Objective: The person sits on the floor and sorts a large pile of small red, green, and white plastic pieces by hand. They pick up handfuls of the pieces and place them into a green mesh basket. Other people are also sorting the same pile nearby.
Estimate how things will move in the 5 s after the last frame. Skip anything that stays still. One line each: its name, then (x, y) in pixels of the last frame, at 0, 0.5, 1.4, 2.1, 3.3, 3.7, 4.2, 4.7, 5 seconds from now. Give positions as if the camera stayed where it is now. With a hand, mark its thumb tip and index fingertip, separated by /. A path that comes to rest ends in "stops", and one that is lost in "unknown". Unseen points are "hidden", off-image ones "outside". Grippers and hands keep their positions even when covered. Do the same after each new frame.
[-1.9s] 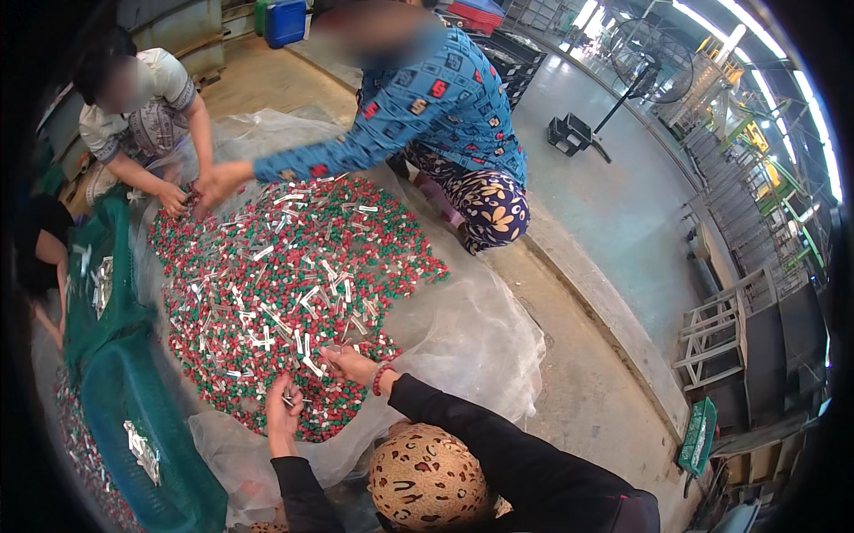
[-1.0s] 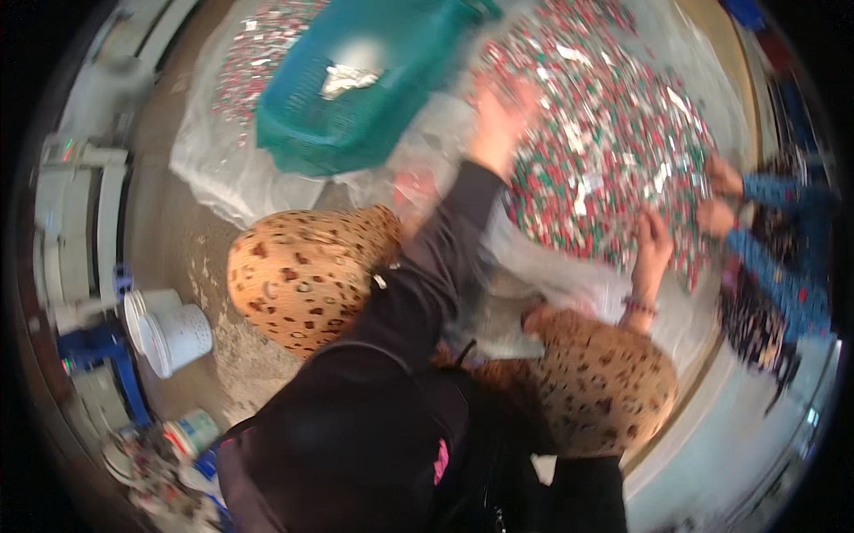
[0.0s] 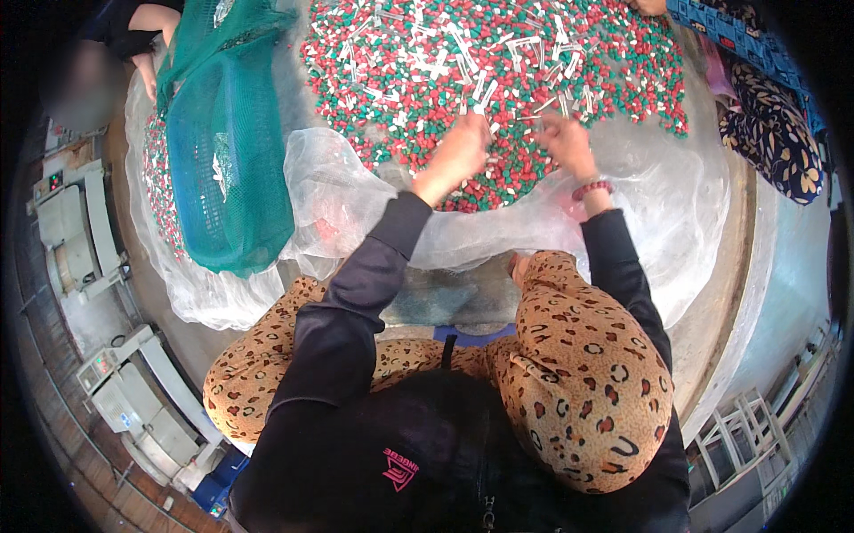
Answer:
handful of silver metal strips: hidden hidden hidden (427, 109) (432, 142) (488, 134) (192, 158) hidden hidden
left hand: (485, 139)/(480, 134) (494, 157)/(484, 147) (499, 92)/(478, 89) (439, 102)/(442, 106) (439, 114)/(449, 117) (436, 105)/(486, 103) (178, 180)/(187, 130) (373, 92)/(346, 88) (365, 97)/(334, 87)
right hand: (542, 134)/(541, 128) (532, 146)/(528, 141) (520, 126)/(535, 124) (605, 118)/(596, 117) (535, 119)/(550, 122) (492, 122)/(491, 116) (504, 103)/(492, 67) (537, 115)/(562, 58) (533, 119)/(561, 65)

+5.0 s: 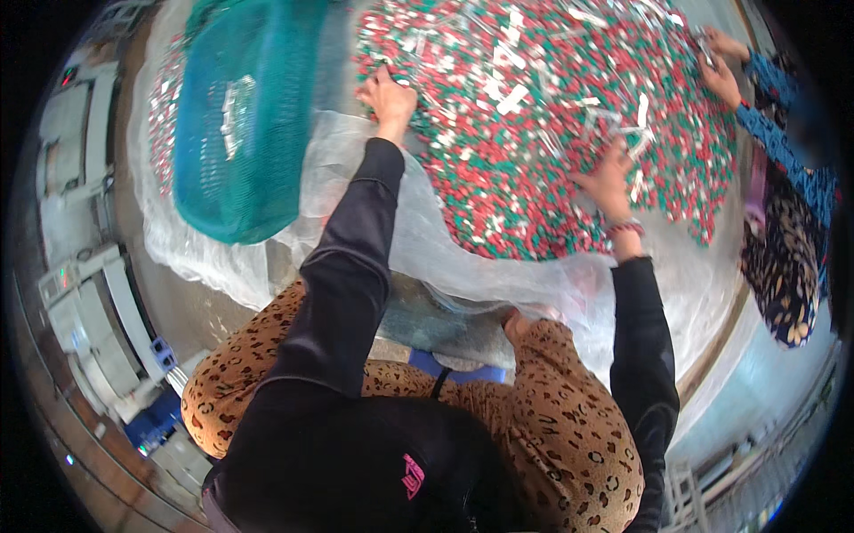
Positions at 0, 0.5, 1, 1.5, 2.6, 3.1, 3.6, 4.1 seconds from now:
left hand: (409, 93)/(379, 71) (519, 194)/(522, 150) (519, 180)/(515, 171) (460, 161)/(463, 152) (465, 156)/(461, 147) (471, 150)/(462, 149) (477, 171)/(464, 161) (464, 161)/(460, 163)
right hand: (572, 177)/(618, 136) (529, 206)/(547, 156) (576, 205)/(567, 183) (525, 197)/(538, 171) (540, 212)/(527, 210) (545, 180)/(531, 168) (535, 181)/(529, 181) (532, 157)/(547, 147)

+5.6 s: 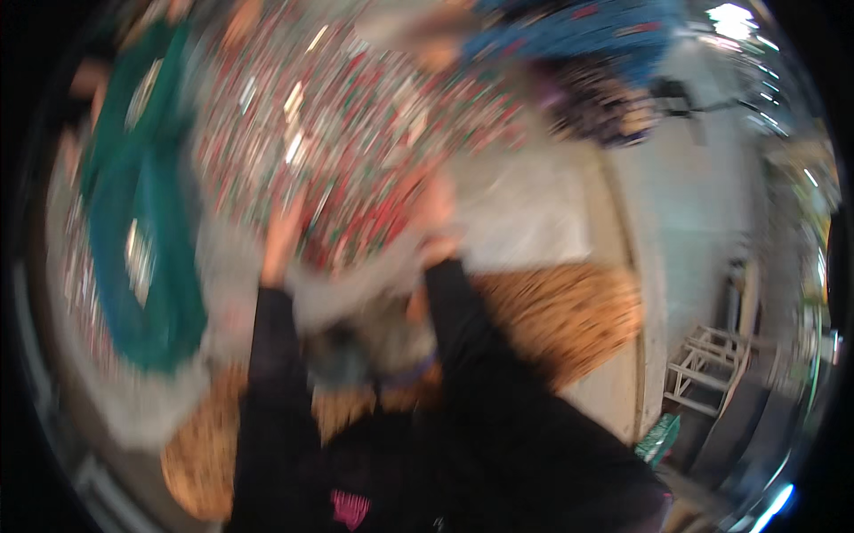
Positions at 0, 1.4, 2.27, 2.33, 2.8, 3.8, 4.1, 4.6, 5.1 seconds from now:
handful of silver metal strips: hidden (337, 197) hidden hidden hidden (305, 188) (132, 229) hidden hidden
left hand: (305, 192)/(309, 184) (342, 202)/(331, 201) (376, 180)/(365, 172) (350, 169)/(346, 159) (357, 185)/(347, 177) (257, 194)/(276, 181) (131, 251)/(142, 199) (377, 172)/(389, 147) (376, 184)/(385, 169)
right hand: (429, 168)/(420, 178) (403, 170)/(404, 174) (407, 152)/(411, 151) (396, 169)/(402, 167) (390, 188)/(396, 184) (280, 196)/(285, 166) (335, 117)/(346, 90) (420, 118)/(444, 90) (391, 189)/(398, 170)

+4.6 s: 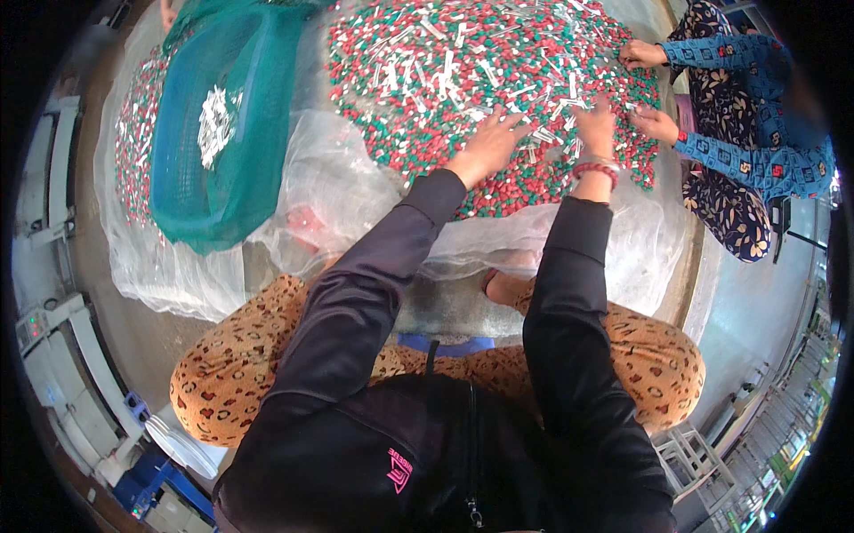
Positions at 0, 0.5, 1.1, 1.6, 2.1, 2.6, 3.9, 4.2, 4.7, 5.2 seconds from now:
left hand: (501, 141)/(522, 122) (490, 150)/(504, 140) (432, 149)/(419, 133) (426, 146)/(421, 139) (420, 129)/(415, 136) (429, 147)/(425, 145) (238, 53)/(229, 49) (468, 136)/(463, 125) (450, 138)/(443, 134) (439, 130)/(455, 132)
right hand: (561, 110)/(591, 93) (501, 160)/(513, 145) (482, 165)/(487, 148) (474, 148)/(471, 136) (474, 141)/(481, 144) (494, 135)/(490, 148) (512, 137)/(510, 122) (490, 164)/(491, 155) (509, 134)/(506, 131) (466, 132)/(469, 117)

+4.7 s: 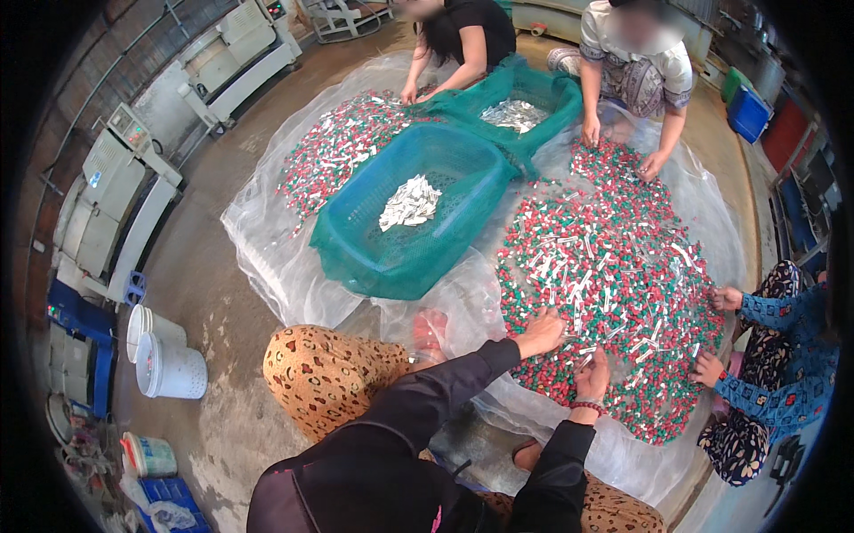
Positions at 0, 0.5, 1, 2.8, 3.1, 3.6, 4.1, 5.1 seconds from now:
handful of silver metal strips: hidden hidden hidden hidden hidden (556, 313) (556, 294) (547, 301)
left hand: (560, 333)/(556, 328) (559, 323)/(567, 331) (459, 201)/(488, 194) (549, 318)/(546, 315) (546, 278)/(535, 284) (557, 327)/(546, 320) (559, 285)/(557, 296) (557, 313)/(554, 312)
right hand: (599, 351)/(597, 348) (576, 334)/(582, 325) (619, 336)/(629, 324) (583, 322)/(599, 327) (551, 335)/(560, 333) (589, 344)/(586, 339) (572, 339)/(570, 341) (567, 360)/(569, 346)

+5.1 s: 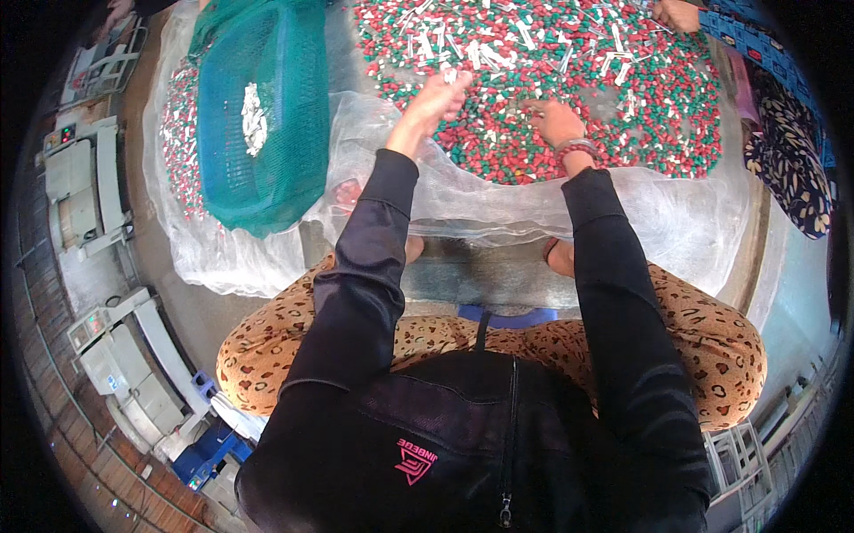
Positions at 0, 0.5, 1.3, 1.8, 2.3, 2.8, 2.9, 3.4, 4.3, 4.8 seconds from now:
handful of silver metal strips: (450, 77) hidden hidden hidden hidden (472, 98) (466, 93) hidden hidden (444, 84)
small bunch of silver metal strips: hidden hidden hidden (594, 113) (555, 88) (580, 104) (586, 108) (614, 129) (626, 127) hidden
left hand: (471, 82)/(470, 82) (498, 97)/(498, 89) (494, 122)/(473, 114) (487, 116)/(486, 113) (495, 127)/(490, 114) (488, 108)/(480, 103) (484, 96)/(479, 99) (588, 142)/(585, 150) (552, 130)/(552, 128) (447, 88)/(451, 93)
right hand: (532, 121)/(524, 105) (580, 81)/(583, 77) (546, 85)/(554, 75) (588, 104)/(571, 100) (543, 92)/(540, 81) (538, 97)/(547, 104) (554, 88)/(561, 103) (624, 88)/(615, 104) (637, 105)/(632, 100) (587, 105)/(591, 108)

